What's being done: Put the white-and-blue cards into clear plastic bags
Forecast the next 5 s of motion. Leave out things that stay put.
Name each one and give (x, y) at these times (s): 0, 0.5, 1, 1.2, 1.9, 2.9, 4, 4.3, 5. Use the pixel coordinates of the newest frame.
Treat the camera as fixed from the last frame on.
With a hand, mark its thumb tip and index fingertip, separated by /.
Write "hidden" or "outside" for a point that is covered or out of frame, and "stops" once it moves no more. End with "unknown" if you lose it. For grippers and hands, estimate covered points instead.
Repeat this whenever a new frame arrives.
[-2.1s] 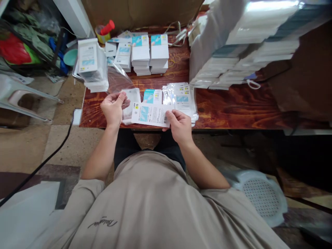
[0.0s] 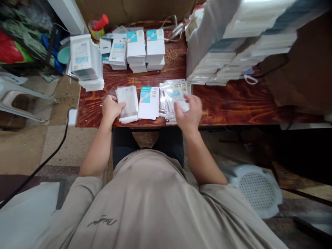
white-and-blue card: (148, 103) (149, 102) (160, 97) (150, 114) (140, 102) (178, 98) (178, 98) (178, 98) hidden
clear plastic bag: (127, 102) (125, 98) (110, 83) (113, 84) (129, 95) (178, 98) (178, 98) (178, 98) hidden
white-and-blue card: hidden hidden (150, 95) (150, 95) (150, 95) (149, 101) (145, 104) (148, 102) (153, 90)
clear plastic bag: hidden hidden hidden hidden hidden (122, 94) (113, 90) (112, 92) (153, 90)
left hand: (124, 104)/(117, 101) (124, 102)/(119, 100) (115, 89)/(114, 93) (120, 87)/(118, 93) (143, 103)/(138, 100) (118, 100)/(118, 103) (134, 93)/(131, 98) (137, 98)/(133, 100) (138, 100)/(135, 104)
right hand: (172, 103)/(177, 98) (149, 119)/(147, 118) (169, 101)/(166, 105) (160, 109)/(161, 115) (154, 114)/(159, 123) (150, 119)/(149, 118) (157, 111)/(157, 119) (160, 106)/(165, 117) (168, 101)/(169, 97)

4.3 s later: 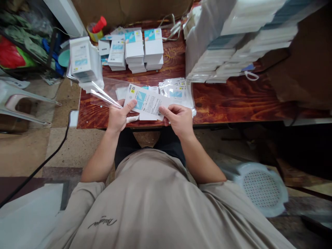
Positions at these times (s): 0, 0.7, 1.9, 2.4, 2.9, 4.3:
white-and-blue card: (147, 102) (152, 90) (176, 97) (176, 97) (176, 97) hidden
clear plastic bag: (112, 93) (152, 90) (176, 97) (176, 97) (176, 97) hidden
white-and-blue card: (151, 92) (151, 92) (152, 110) (143, 106) (140, 104) (176, 97)
clear plastic bag: hidden hidden (118, 83) (117, 85) (113, 90) (176, 97)
left hand: (136, 98)/(133, 100) (138, 100)/(134, 104) (126, 88)/(120, 97) (131, 96)/(127, 99) (128, 97)/(126, 98) (124, 105)/(117, 102)
right hand: (159, 106)/(165, 117) (167, 101)/(168, 96) (166, 105)/(165, 116) (152, 117)/(155, 124) (148, 117)/(154, 121) (163, 111)/(167, 101)

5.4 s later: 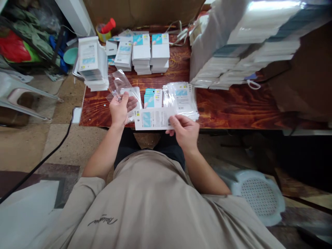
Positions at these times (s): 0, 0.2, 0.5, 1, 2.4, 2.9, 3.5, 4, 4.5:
white-and-blue card: (155, 119) (157, 113) (156, 109) (145, 103) (182, 100) stops
clear plastic bag: (121, 88) (124, 87) (123, 86) (130, 95) (182, 100) stops
white-and-blue card: hidden hidden hidden hidden (153, 104) (172, 98) (154, 109) (150, 106) (136, 101)
clear plastic bag: hidden hidden hidden hidden hidden (116, 92) (119, 86) (122, 95) (134, 99)
left hand: (127, 88)/(125, 94) (132, 89)/(129, 96) (138, 95)/(133, 98) (149, 106)/(144, 102) unknown
right hand: (172, 115)/(171, 118) (171, 112)/(170, 115) (168, 114)/(171, 118) (157, 112)/(162, 119) (153, 119)/(152, 121) (187, 102)/(182, 107) (166, 107)/(165, 114) (167, 111)/(162, 114) (155, 108)/(159, 112)

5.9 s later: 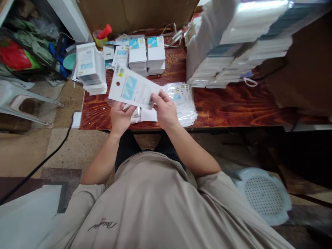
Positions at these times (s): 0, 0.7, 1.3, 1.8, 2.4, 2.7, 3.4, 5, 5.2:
white-and-blue card: (135, 89) (153, 112) (142, 110) (163, 95) (179, 100) (179, 100) (179, 100) hidden hidden
clear plastic bag: (123, 107) (124, 88) (119, 93) (163, 95) (179, 100) (179, 100) (179, 100) hidden hidden
white-and-blue card: hidden hidden (152, 98) (152, 98) (151, 105) (151, 103) (154, 105) (178, 99) (178, 99)
clear plastic bag: hidden hidden hidden (129, 102) (129, 102) (123, 92) (123, 94) (178, 99) (178, 99)
white-and-blue card: hidden hidden hidden hidden hidden hidden hidden (151, 103) (158, 101)
clear plastic bag: hidden hidden hidden hidden hidden hidden hidden (121, 95) (115, 88)
left hand: (136, 105)/(130, 100) (133, 100)/(133, 103) (138, 104)/(136, 103) (138, 106)/(134, 108) (125, 107)/(120, 106) (121, 102)/(118, 101) (139, 103)/(133, 105) (120, 100)/(119, 100) (124, 97)/(120, 98)
right hand: (155, 91)/(151, 92) (166, 103)/(167, 107) (153, 122)/(154, 125) (170, 106)/(172, 103) (150, 121)/(150, 121) (154, 116)/(153, 119) (167, 107)/(167, 113) (154, 117)/(152, 118) (163, 104)/(160, 106)

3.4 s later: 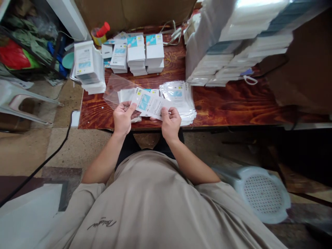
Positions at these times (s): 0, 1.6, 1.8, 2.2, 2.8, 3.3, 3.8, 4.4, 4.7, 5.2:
white-and-blue card: (151, 104) (176, 98) (176, 98) (176, 98) (176, 98) (176, 98) hidden hidden hidden hidden
clear plastic bag: (120, 93) (176, 98) (176, 98) (176, 98) (176, 98) (176, 98) hidden hidden hidden hidden
white-and-blue card: hidden (149, 102) (155, 100) (154, 115) (158, 108) (140, 104) (181, 99) stops
clear plastic bag: hidden (119, 94) (113, 87) (115, 88) (120, 97) (133, 100) (181, 99) stops
white-and-blue card: hidden hidden (150, 95) (150, 95) (150, 95) (150, 95) (150, 95) (151, 102) (161, 101) (153, 106)
clear plastic bag: hidden hidden hidden hidden hidden hidden (130, 104) (117, 88) (119, 89) (118, 86)
left hand: (137, 102)/(131, 104) (119, 99)/(118, 99) (123, 96)/(119, 97) (125, 95)/(122, 101) (136, 99)/(133, 102) (150, 111)/(147, 105) (130, 108)/(121, 105) (121, 98)/(121, 101) (121, 93)/(121, 100) (131, 97)/(130, 102)
right hand: (165, 106)/(165, 112) (153, 116)/(151, 118) (162, 103)/(159, 105) (168, 112)/(169, 115) (171, 106)/(170, 112) (154, 118)/(161, 109) (173, 107)/(179, 99) (151, 118)/(151, 118) (176, 102)/(170, 105) (168, 106)/(166, 110)

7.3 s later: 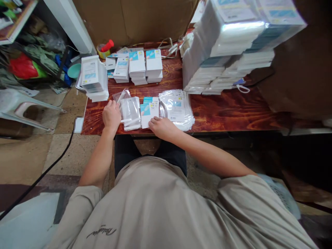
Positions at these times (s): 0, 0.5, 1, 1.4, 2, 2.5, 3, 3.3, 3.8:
white-and-blue card: (149, 113) (149, 122) (153, 122) (151, 114) (135, 109) (149, 105) (177, 106) stops
clear plastic bag: (123, 104) (118, 94) (123, 99) (122, 97) (116, 100) (149, 105) (177, 106) stops
clear plastic bag: hidden hidden hidden hidden hidden (128, 108) (128, 108) (120, 100) (123, 103)
left hand: (118, 104)/(120, 105) (122, 98)/(121, 103) (130, 102)/(128, 105) (133, 103)/(130, 107) (134, 108)/(133, 108) (143, 112)/(141, 115) (128, 114)/(124, 114) (122, 109)/(117, 103) (126, 108)/(120, 101)
right hand: (152, 127)/(152, 127) (163, 120)/(161, 127) (163, 120)/(163, 127) (163, 116)/(160, 120) (148, 118)/(151, 129) (157, 112)/(159, 108) (148, 122)/(149, 117) (148, 125)/(149, 119) (156, 116)/(152, 116)

